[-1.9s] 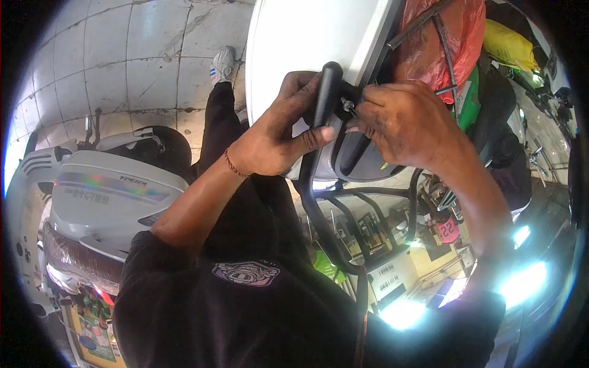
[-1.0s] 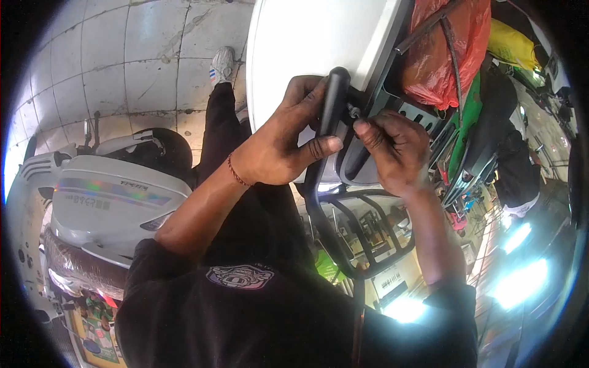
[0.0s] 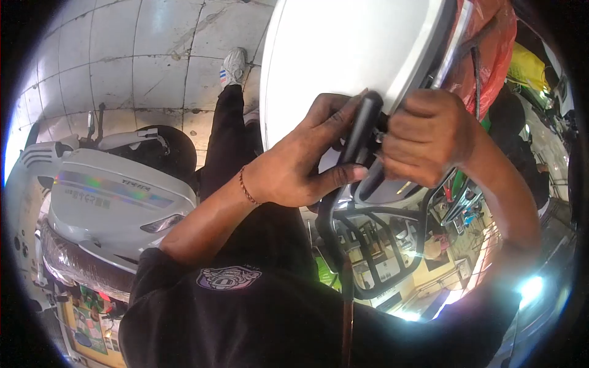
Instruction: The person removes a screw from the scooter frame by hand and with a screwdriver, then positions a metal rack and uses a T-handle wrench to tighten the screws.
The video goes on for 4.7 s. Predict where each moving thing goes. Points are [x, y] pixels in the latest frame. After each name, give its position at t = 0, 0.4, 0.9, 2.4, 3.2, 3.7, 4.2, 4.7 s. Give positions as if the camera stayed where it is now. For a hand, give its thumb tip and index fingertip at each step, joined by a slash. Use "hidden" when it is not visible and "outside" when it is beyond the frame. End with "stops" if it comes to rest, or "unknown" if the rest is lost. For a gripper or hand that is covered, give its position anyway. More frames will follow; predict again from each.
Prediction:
black metal luggage rack: [368, 212] [378, 231] [385, 233] [352, 210] [372, 210] [366, 209] stops
long silver hex wrench: [453, 46] [461, 92] [490, 191] hidden hidden hidden hidden hidden
silver bolt: [378, 136] hidden hidden [298, 157] hidden hidden hidden hidden
left hand: [361, 173]/[367, 94] [365, 157]/[408, 127] [386, 148]/[394, 142] [297, 148]/[305, 139] [374, 152]/[352, 128] [368, 147]/[352, 135] [364, 181]/[339, 161] [348, 141]/[352, 113]
right hand: [401, 154]/[411, 150] [413, 165]/[416, 153] [494, 197]/[503, 185] [455, 179]/[452, 172] [444, 177]/[440, 172] [447, 178]/[440, 178] [446, 177]/[439, 177] [445, 179]/[439, 172]

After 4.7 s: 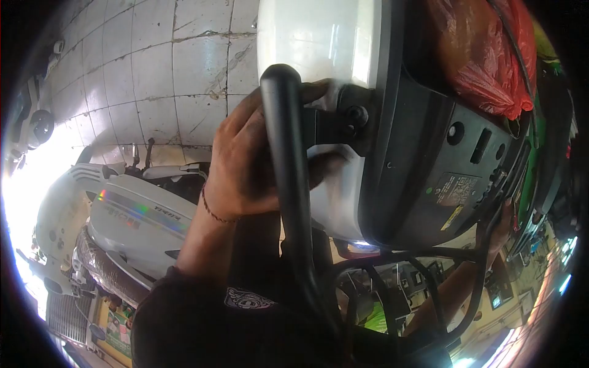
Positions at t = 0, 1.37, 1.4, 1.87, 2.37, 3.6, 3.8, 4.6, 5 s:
black metal luggage rack: [396, 258] [400, 250] [401, 251] [399, 249] [382, 249] [399, 253] [398, 254] [408, 250] [411, 249]
left hand: [325, 148]/[304, 98] [291, 173]/[292, 134] [294, 167]/[294, 135] [290, 145]/[292, 120] [305, 144]/[299, 113] [326, 121]/[349, 98] [327, 128]/[358, 103] [339, 122]/[362, 92] [346, 115]/[357, 114]
right hand: [509, 200]/[500, 193] [500, 206]/[498, 198] [499, 206]/[498, 198] [506, 203]/[497, 200] [504, 201]/[504, 195] [502, 204]/[503, 196] [495, 207]/[501, 197] [506, 204]/[499, 201] [508, 210]/[499, 195]

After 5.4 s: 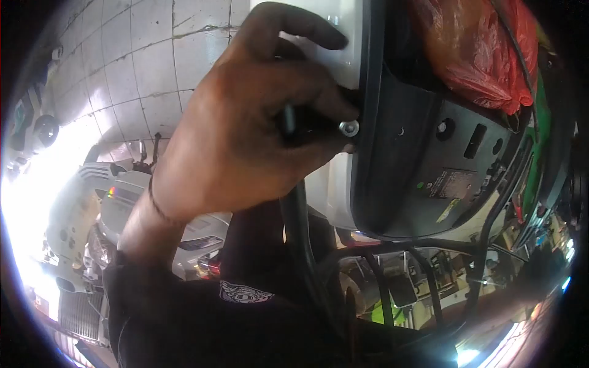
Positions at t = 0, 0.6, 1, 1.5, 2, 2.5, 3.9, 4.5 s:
long silver hex wrench: hidden [478, 202] [438, 158] [439, 151] [432, 158] [440, 162] [472, 200] [425, 196]
silver bolt: [349, 128] [340, 128] [320, 124] [320, 127] [363, 121] [370, 120] [363, 124] [344, 127]
left hand: [331, 133]/[344, 111] [300, 200]/[268, 95] [293, 221]/[313, 158] [291, 218]/[311, 161] [294, 218]/[314, 162] [303, 211]/[311, 161] [284, 212]/[309, 153] [300, 210]/[318, 161]

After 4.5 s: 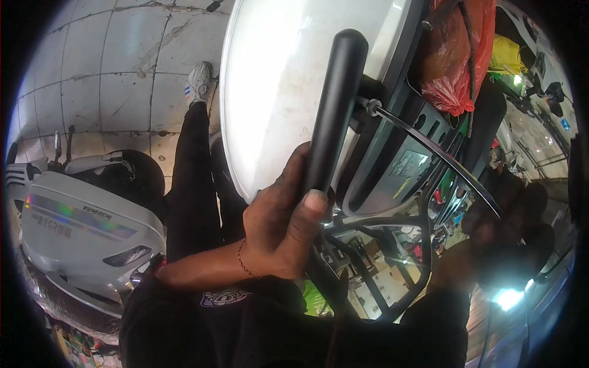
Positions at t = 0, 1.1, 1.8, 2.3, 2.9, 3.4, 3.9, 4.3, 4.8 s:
black metal luggage rack: [366, 223] [367, 226] [370, 225] [372, 234] [371, 251] [351, 256] [352, 253] [355, 255] [362, 274]
long silver hex wrench: [451, 161] [460, 158] [457, 156] [461, 189] [493, 206] [455, 167] [457, 152] [485, 170] [505, 221]
left hand: [317, 189]/[310, 141] [320, 192]/[310, 133] [341, 119]/[368, 96] [355, 107]/[372, 96] [356, 103]/[363, 94] [374, 110]/[359, 94] [379, 108]/[362, 93] [389, 113]/[370, 99] [376, 115]/[371, 91]
right hand: [499, 249]/[505, 259] [524, 208]/[520, 187] [457, 260]/[466, 228] [492, 271]/[485, 227] [508, 208]/[494, 197] [493, 232]/[524, 149] [488, 159]/[491, 158] [498, 150]/[492, 148] [506, 257]/[516, 207]

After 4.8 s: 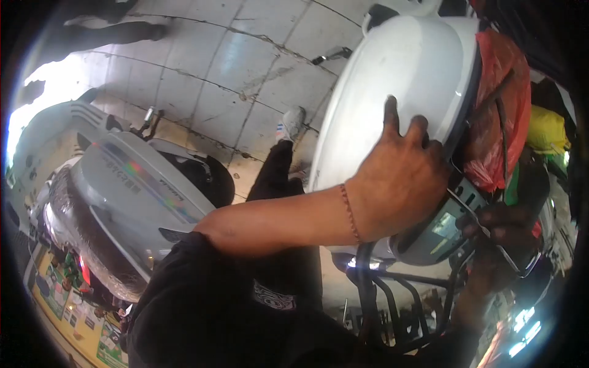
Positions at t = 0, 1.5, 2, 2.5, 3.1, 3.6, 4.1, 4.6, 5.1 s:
black metal luggage rack: [400, 277] [396, 293] [388, 298] [396, 302] [385, 297] [373, 246] [372, 262] [379, 286] [371, 292]
long silver hex wrench: [486, 232] hidden hidden outside [507, 325] hidden hidden hidden hidden
left hand: [428, 178]/[428, 165] [426, 185]/[421, 171] [436, 188]/[429, 172] [421, 195]/[422, 176] [419, 187]/[419, 175] [387, 215]/[420, 184] [373, 239]/[415, 196] [383, 239]/[428, 198] [383, 234]/[425, 193]
right hand: [487, 252]/[495, 226] outside unknown

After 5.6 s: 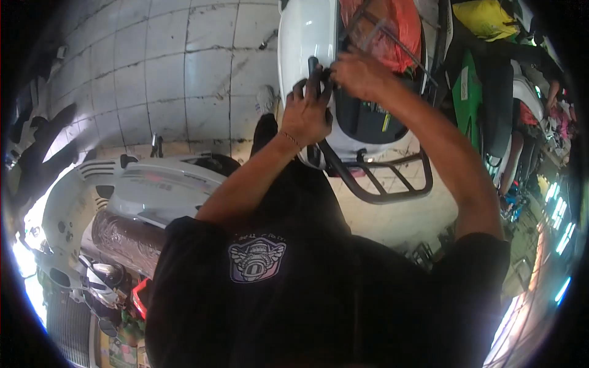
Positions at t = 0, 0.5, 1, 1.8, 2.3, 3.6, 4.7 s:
black metal luggage rack: [373, 166] [365, 159] [354, 152] [353, 138] [342, 124] [336, 106] [337, 108]
long silver hex wrench: hidden [337, 78] [337, 78] [338, 77] [356, 59] [341, 80] [350, 71]
left hand: [323, 111]/[332, 77] [323, 106]/[309, 77] [323, 91]/[316, 72] [324, 85]/[321, 73] [324, 86]/[318, 72] stops

